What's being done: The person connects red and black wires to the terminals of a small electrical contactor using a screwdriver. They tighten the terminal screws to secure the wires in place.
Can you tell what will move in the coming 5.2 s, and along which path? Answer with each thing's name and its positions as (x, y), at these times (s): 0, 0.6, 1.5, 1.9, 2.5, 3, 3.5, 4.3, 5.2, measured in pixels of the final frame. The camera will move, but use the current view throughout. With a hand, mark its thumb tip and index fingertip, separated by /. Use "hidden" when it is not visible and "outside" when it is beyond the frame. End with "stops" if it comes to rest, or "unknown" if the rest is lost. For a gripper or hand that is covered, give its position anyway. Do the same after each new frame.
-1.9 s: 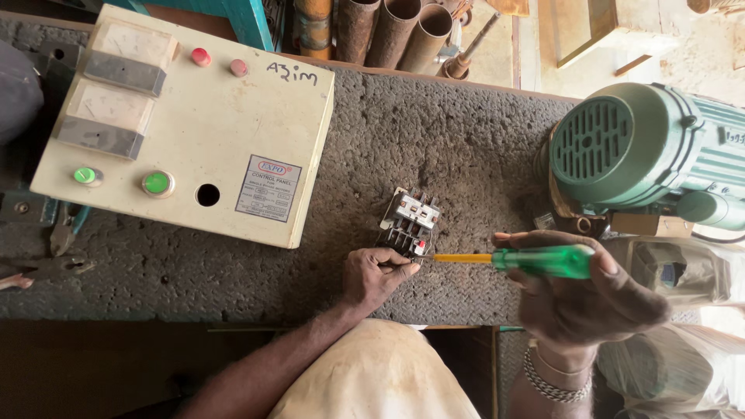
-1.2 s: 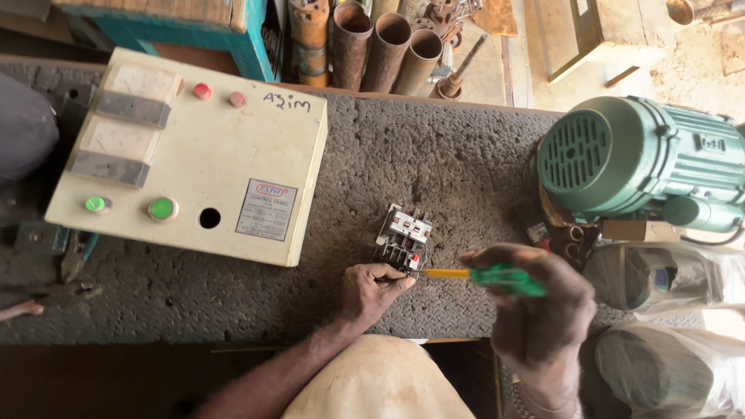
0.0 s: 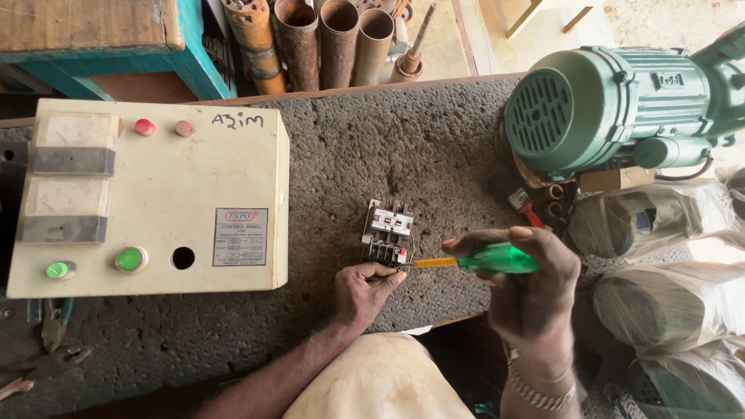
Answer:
green and yellow screwdriver: (449, 262) (526, 238) (453, 235) stops
small black and white contactor: (388, 234) (388, 234) (393, 248) (399, 253) (397, 259) (393, 277) (398, 292) (394, 280) (393, 274)
left hand: (402, 275)/(396, 273) (388, 279)/(379, 278) (371, 291)/(371, 275) (371, 284)/(368, 244) (370, 270)/(373, 224) (378, 271)/(374, 235) (365, 270)/(386, 242) (376, 274)/(373, 237) (369, 257)/(365, 243)
right hand: (493, 257)/(522, 225) (621, 225)/(593, 191) (399, 282)/(416, 255) (405, 289)/(424, 264) (404, 304)/(416, 275) (413, 327)/(414, 290) (418, 340)/(420, 309) (402, 328)/(428, 292) (396, 326)/(421, 295)

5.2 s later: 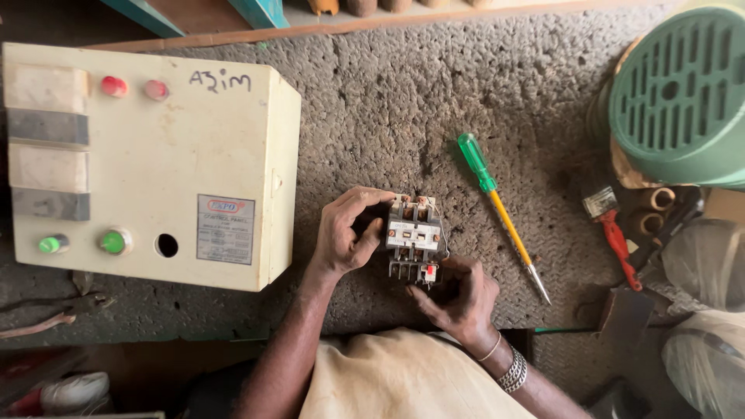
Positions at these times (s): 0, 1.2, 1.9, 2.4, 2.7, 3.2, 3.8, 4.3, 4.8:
small black and white contactor: (413, 239) (410, 238) (398, 236) (402, 241) (403, 235) (447, 231) stops
left hand: (382, 221)/(387, 196) (367, 234)/(387, 191) (391, 279)/(399, 221) (395, 283)/(393, 217) (386, 269)/(392, 203) (409, 252)/(423, 203) (427, 251)/(445, 231) (471, 265)/(488, 259) (519, 291)/(528, 294)
right hand: (412, 287)/(448, 262) (411, 275)/(439, 273) (399, 280)/(444, 246) (403, 279)/(443, 239) (409, 287)/(447, 249) (565, 418)/outside outside outside outside

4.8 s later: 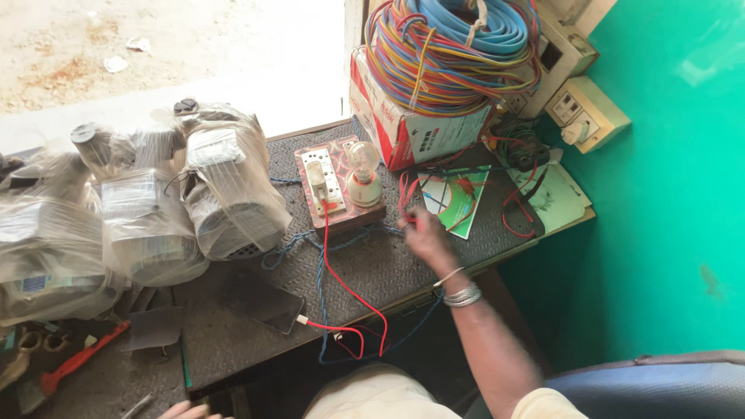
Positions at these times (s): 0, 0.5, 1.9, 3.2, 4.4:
red test lead wires: (407, 200) (370, 258) outside outside outside
left hand: (228, 406)/(225, 402) (282, 410)/(254, 411) outside outside outside
right hand: (397, 220)/(405, 214) (417, 268)/(422, 266) outside (334, 157)/(332, 147) (366, 190)/(361, 177)

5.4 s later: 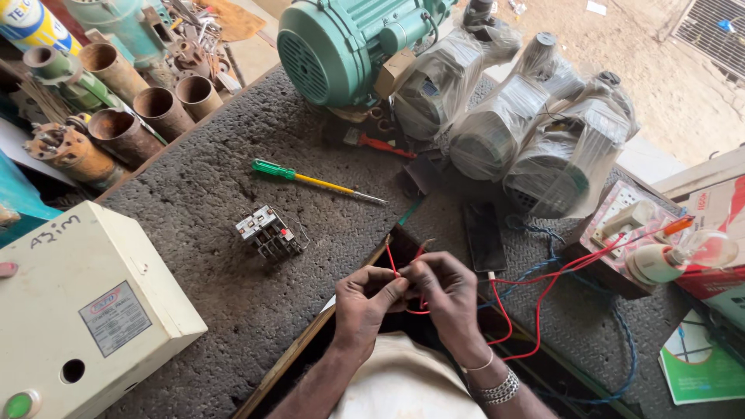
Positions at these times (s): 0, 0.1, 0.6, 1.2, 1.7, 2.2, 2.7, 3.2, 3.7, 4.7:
red test lead wires: (433, 310) (437, 311) (439, 310) (340, 293) (316, 315) (347, 263) (344, 273) (319, 302) (316, 312) (341, 298)
left hand: (401, 281)/(400, 278) (397, 280)/(398, 276) (393, 278)/(398, 277) (239, 311)/(245, 309) (273, 302)/(274, 306) (283, 268)/(284, 272) (251, 286)/(245, 283) (253, 278)/(248, 287) (263, 285)/(257, 295) (291, 284)/(288, 293)
right hand: (416, 267)/(412, 269) (427, 263)/(423, 265) (424, 268)/(424, 270) (396, 223)/(390, 219) (320, 271)/(318, 263) (349, 228)/(346, 219) (341, 229)/(334, 222) (327, 256)/(324, 248) (325, 262)/(323, 257) (338, 246)/(331, 241)

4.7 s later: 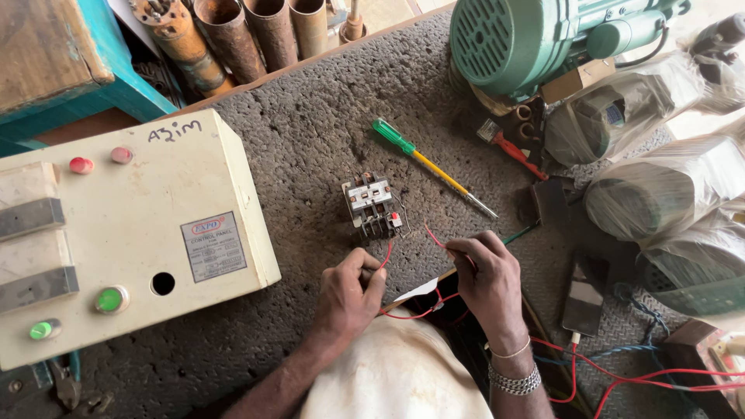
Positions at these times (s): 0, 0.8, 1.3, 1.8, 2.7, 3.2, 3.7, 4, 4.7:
right hand: (453, 253)/(449, 246) (449, 256)/(442, 248) (437, 256)/(428, 251) (433, 256)/(425, 249) (428, 261)/(419, 255) (423, 261)/(416, 254) (434, 260)/(432, 255) (443, 254)/(442, 250) (434, 253)/(437, 254)

